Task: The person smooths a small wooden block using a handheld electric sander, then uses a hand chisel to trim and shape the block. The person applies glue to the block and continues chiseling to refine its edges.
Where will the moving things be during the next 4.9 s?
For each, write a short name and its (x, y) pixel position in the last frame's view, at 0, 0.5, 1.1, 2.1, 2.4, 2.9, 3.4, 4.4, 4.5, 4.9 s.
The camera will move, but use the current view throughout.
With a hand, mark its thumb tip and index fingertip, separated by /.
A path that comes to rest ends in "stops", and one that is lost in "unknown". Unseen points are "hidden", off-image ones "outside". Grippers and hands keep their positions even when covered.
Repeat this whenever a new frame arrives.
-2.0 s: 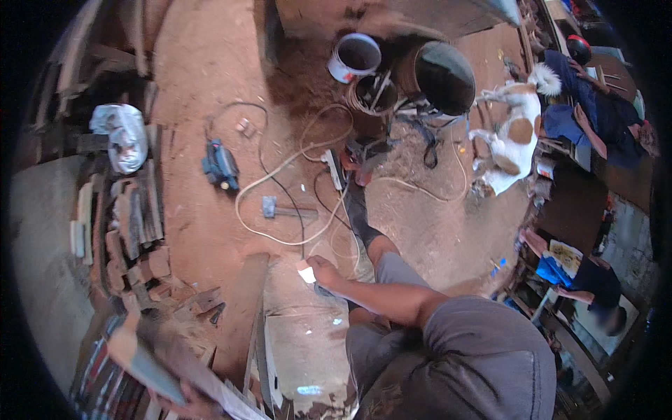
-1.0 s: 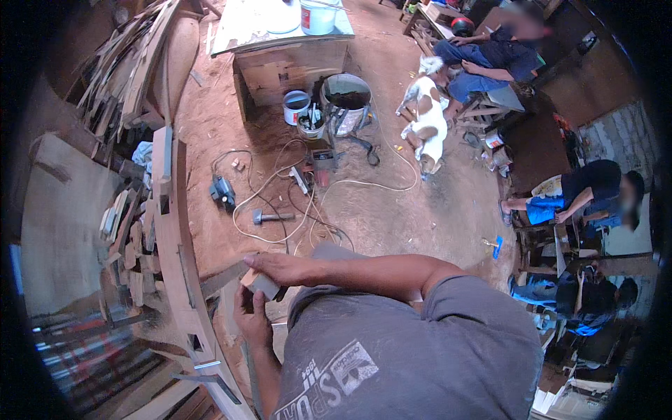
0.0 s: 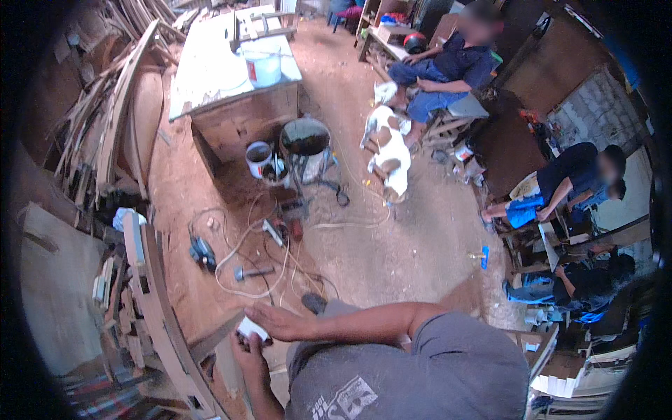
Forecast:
small pale wooden block: (252, 331) (255, 321) (266, 391) outside outside outside outside outside outside outside
white marker pen: (211, 418) (211, 418) (211, 418) (205, 399) (209, 405) (210, 408) outside outside outside outside
left hand: (251, 331)/(244, 323) (266, 326)/(250, 319) (271, 384)/(257, 391) outside outside outside outside outside outside outside
right hand: (248, 312)/(251, 315) (251, 319)/(252, 309) (258, 384)/(258, 370) (214, 396)/(201, 395) (220, 408)/(205, 398) (217, 415)/(214, 403) outside outside outside outside

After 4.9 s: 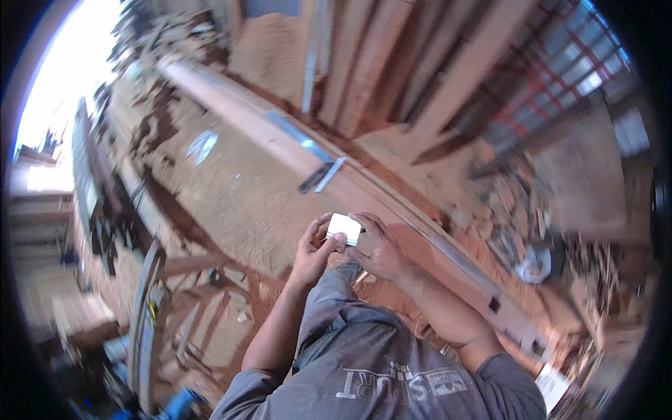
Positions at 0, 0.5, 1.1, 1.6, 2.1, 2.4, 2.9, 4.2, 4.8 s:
small pale wooden block: (343, 230) (431, 255) stops
blue electric hand planer: (472, 296) (472, 296) (472, 296) (472, 296) (472, 296) (472, 296) (472, 296) (497, 379) (478, 348)
longer wooden offcut: (544, 352) (544, 352) (544, 352) (544, 352) (544, 352) (544, 352) hidden (543, 358) (279, 353)
left hand: (340, 236)/(332, 214) (415, 264)/(423, 247) (442, 321)/(451, 314) (468, 357)/(476, 352) (524, 330)/(530, 316) (519, 331)/(524, 315) (514, 333)/(512, 315) (530, 357)/(540, 347) (286, 339)/(270, 335)
right hand: (349, 248)/(355, 215) (417, 271)/(440, 253) (390, 372)/(388, 371) (400, 371)/(397, 368) (444, 370)/(438, 372) (467, 342)/(465, 342) (472, 304)/(474, 297) (509, 378)/(507, 376) (501, 330)/(496, 330)

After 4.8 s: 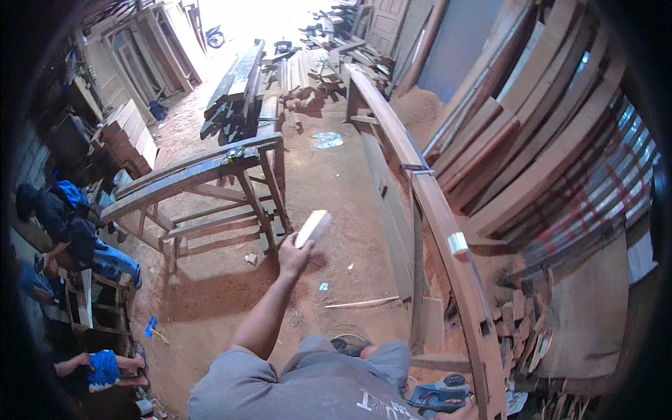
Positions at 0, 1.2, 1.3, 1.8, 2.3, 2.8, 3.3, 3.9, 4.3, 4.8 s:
small pale wooden block: (458, 246) (458, 246) (458, 246) (458, 246) (458, 246) (458, 246) (449, 240) (444, 244) (442, 246) (442, 239)
blue electric hand planer: (439, 397) (380, 367) (375, 365) (454, 342) (481, 319) (473, 300) (480, 288) (470, 258) (469, 252) (469, 241)
longer wooden offcut: (312, 229) (242, 146) (249, 139) (259, 141) stops
left hand: (313, 241)/(300, 235) (241, 152)/(226, 152) (253, 147)/(235, 144) (438, 268)/(439, 238) (437, 256)/(437, 233) (439, 255)/(440, 231) (437, 260)/(437, 237) stops
right hand: (470, 388)/(464, 387) (409, 382)/(404, 383) (407, 381)/(399, 382) (453, 361)/(450, 362) (482, 334)/(483, 342) (482, 308)/(487, 316) (490, 293)/(487, 303) (481, 262)/(478, 269) (484, 256)/(480, 266) (481, 241)/(477, 253)

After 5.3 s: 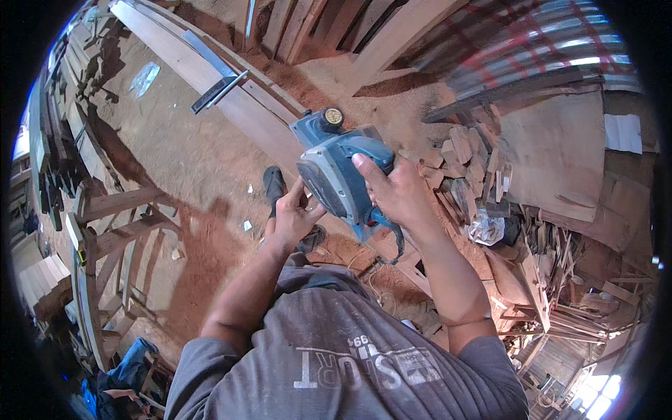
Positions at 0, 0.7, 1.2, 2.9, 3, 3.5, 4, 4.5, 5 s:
blue electric hand planer: (341, 168) (355, 196) (347, 183) (370, 209) (374, 213) (350, 186) (338, 166) (337, 165) (327, 154)
right hand: (360, 167)/(367, 176) (374, 193)/(376, 191) (367, 182)/(368, 182) (388, 212)/(387, 204) (393, 219)/(391, 212) (367, 186)/(369, 177) (353, 160)/(360, 169) (357, 164)/(365, 171) (348, 151)/(352, 158)

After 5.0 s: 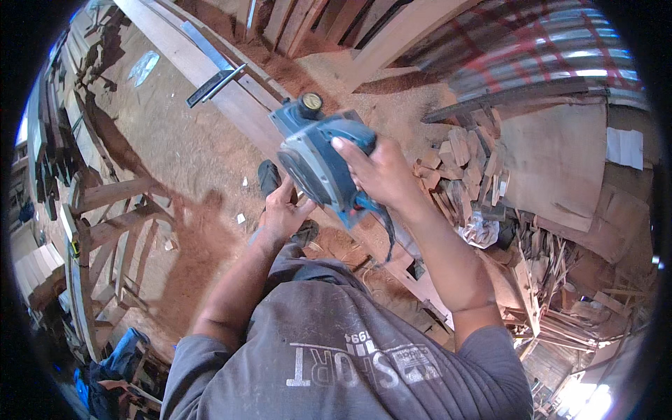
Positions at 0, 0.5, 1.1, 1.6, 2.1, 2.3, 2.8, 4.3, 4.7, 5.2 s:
small pale wooden block: hidden hidden hidden (311, 174) (350, 181) (414, 248) (411, 261) stops
blue electric hand planer: (321, 154) (334, 170) (334, 169) (416, 271) (412, 339) (403, 348) (396, 354) (433, 333) (453, 303) (457, 307)
left hand: (313, 200)/(302, 168) (315, 200)/(301, 164) (315, 201)/(301, 167) (307, 197)/(292, 161) (355, 196)/(355, 163) (400, 255)/(419, 229) (400, 266)/(420, 251) (396, 263)/(425, 252) (398, 264)/(429, 254) (387, 253)/(407, 233)
right hand: (343, 152)/(347, 159) (353, 164)/(357, 170) (352, 162)/(358, 170) (429, 285)/(433, 275) (418, 357)/(418, 354) (407, 364)/(406, 359) (394, 369)/(397, 364) (435, 348)/(438, 341) (459, 313)/(466, 304) (413, 274)/(429, 255)

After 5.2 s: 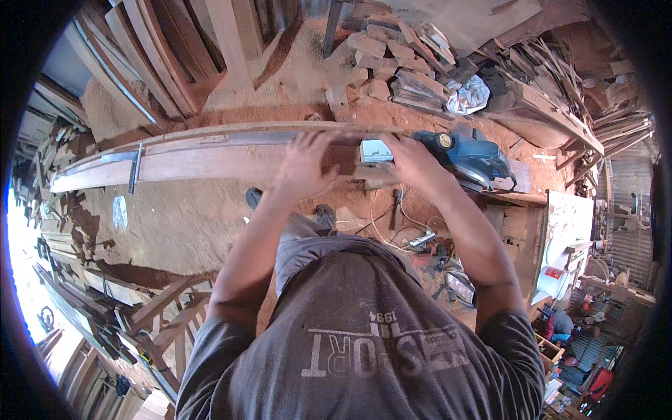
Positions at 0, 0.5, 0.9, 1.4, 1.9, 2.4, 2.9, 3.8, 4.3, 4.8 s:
small pale wooden block: (376, 151) (378, 153) (379, 157) (381, 171) (378, 169) (379, 167) (375, 154) (371, 148) (345, 162) (290, 156)
left hand: (335, 165)/(332, 133) (320, 166)/(305, 136) (326, 171)/(306, 139) (330, 183)/(311, 146) (328, 187)/(310, 147) (330, 183)/(312, 145) (326, 176)/(311, 139) (366, 191)/(343, 137) (335, 189)/(323, 142) (294, 176)/(269, 151)
right hand: (384, 164)/(381, 134) (381, 169)/(382, 142) (380, 171)/(383, 145) (387, 186)/(386, 157) (386, 187)/(383, 154) (387, 180)/(385, 151) (381, 167)/(377, 134) (372, 166)/(376, 139) (348, 177)/(351, 159) (473, 161)/(483, 146)

